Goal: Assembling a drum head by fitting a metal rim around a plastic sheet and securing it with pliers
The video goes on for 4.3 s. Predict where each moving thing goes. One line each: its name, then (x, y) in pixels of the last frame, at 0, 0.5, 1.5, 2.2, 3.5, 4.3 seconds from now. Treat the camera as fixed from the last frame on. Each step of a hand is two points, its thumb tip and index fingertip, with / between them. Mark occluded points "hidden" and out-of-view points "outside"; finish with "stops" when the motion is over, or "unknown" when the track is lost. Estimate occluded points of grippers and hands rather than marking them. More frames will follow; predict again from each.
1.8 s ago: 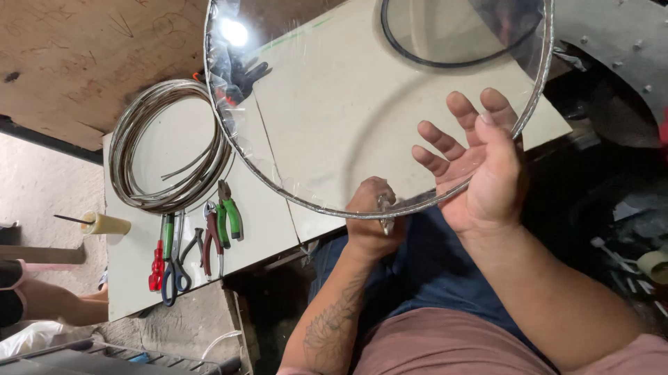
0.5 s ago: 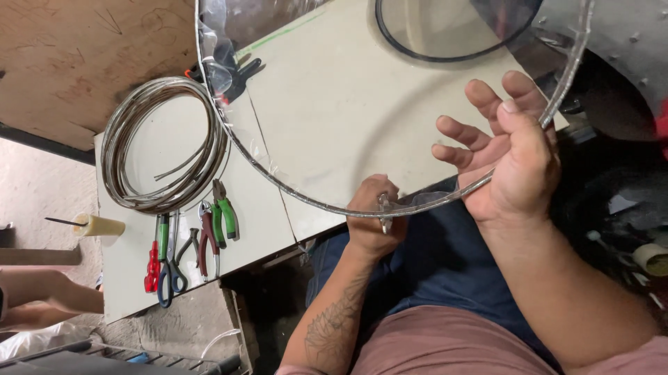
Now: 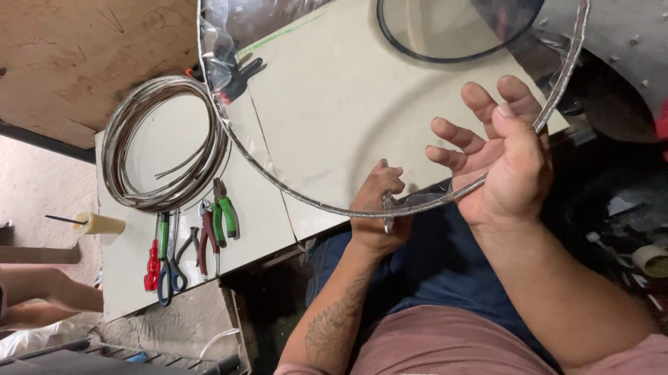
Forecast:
clear drum head with silver metal rim: (390, 60) (390, 58) (402, 64) (421, 57) (406, 17) (329, 7)
silver locking pliers: (388, 210) (390, 209) (402, 213) (400, 208) (407, 164) (356, 149)
left hand: (409, 200)/(401, 192) (407, 188)/(398, 194) (409, 199)/(413, 199) (419, 201)/(414, 192) (421, 161)/(415, 158) (363, 164)/(364, 158)
right hand: (500, 113)/(501, 86) (492, 120)/(495, 92) (524, 105)/(534, 73) (533, 112)/(550, 84) (495, 82)/(487, 62) (398, 49)/(391, 37)

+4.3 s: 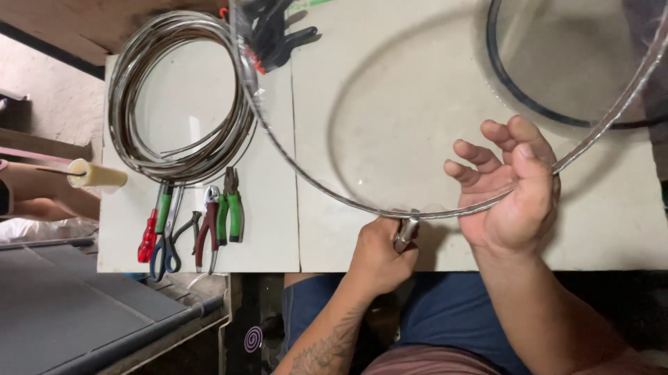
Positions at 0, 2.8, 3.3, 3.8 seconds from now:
clear drum head with silver metal rim: (444, 57) (455, 232) stops
silver locking pliers: (405, 232) (299, 244) stops

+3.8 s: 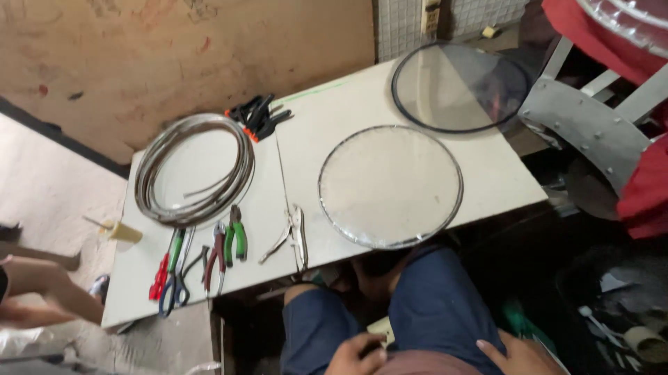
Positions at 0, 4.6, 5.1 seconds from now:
right hand: (480, 338)/(485, 336) (500, 324)/(511, 328) (516, 354)/(528, 352)

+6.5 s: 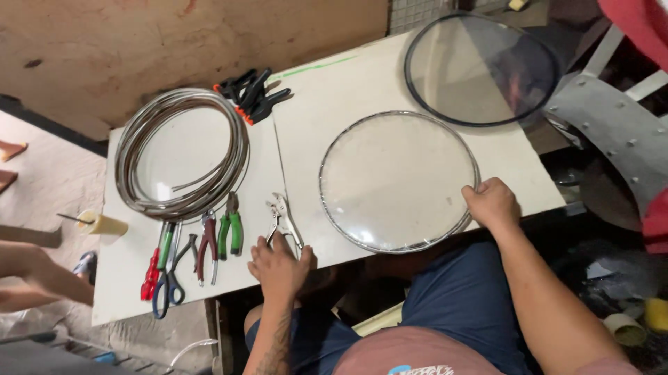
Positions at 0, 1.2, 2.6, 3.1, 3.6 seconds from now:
clear drum head with silver metal rim: (399, 181) (417, 140) (420, 172) (427, 172) (447, 165)
left hand: (310, 250)/(277, 234) (308, 209)/(298, 209) (302, 212)/(299, 217) (297, 212)/(303, 222) (317, 230)/(294, 218)
right hand: (466, 190)/(479, 192) (518, 165)/(528, 150) (524, 193)/(519, 170) (539, 181)/(529, 155) (554, 171)/(547, 147)

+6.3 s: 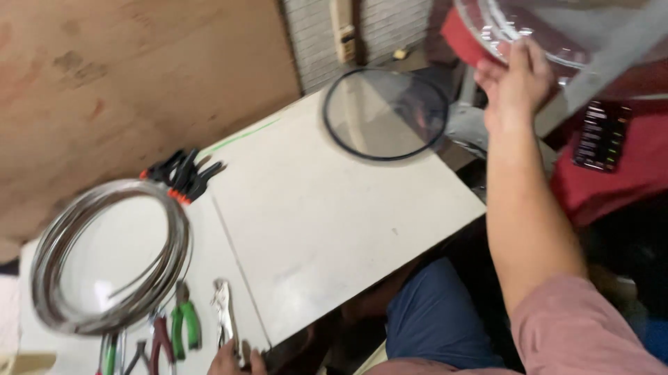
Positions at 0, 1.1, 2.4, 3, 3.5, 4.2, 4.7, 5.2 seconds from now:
left hand: (254, 350)/(231, 338) (366, 367)/(331, 325) (348, 352)/(331, 336) (353, 340)/(347, 336) outside (170, 291)/(169, 286) (176, 258)/(174, 246) (208, 309)/(176, 306)
right hand: (520, 43)/(518, 36) (358, 333)/(349, 329) (373, 357)/(370, 332) (362, 345)/(359, 343) (378, 369)/(359, 359) (362, 319)/(376, 296) (362, 296)/(360, 275) (379, 293)/(382, 277)

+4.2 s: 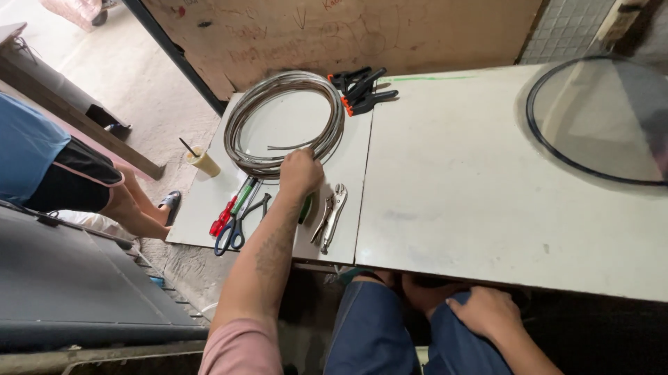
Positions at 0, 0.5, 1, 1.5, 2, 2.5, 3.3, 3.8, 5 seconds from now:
left hand: (313, 161)/(313, 159) (328, 142)/(330, 134) (328, 195)/(308, 178) (298, 208)/(279, 198) (247, 202)/(234, 193) (238, 214)/(218, 205) (263, 214)/(242, 208) (410, 323)/(396, 323) (404, 334)/(399, 335)
right hand: (447, 299)/(473, 293) (462, 279)/(469, 263) (471, 296)/(482, 287) (478, 288)/(499, 318) (482, 357)/(509, 318) (476, 351)/(504, 305) (438, 343)/(432, 320) unknown

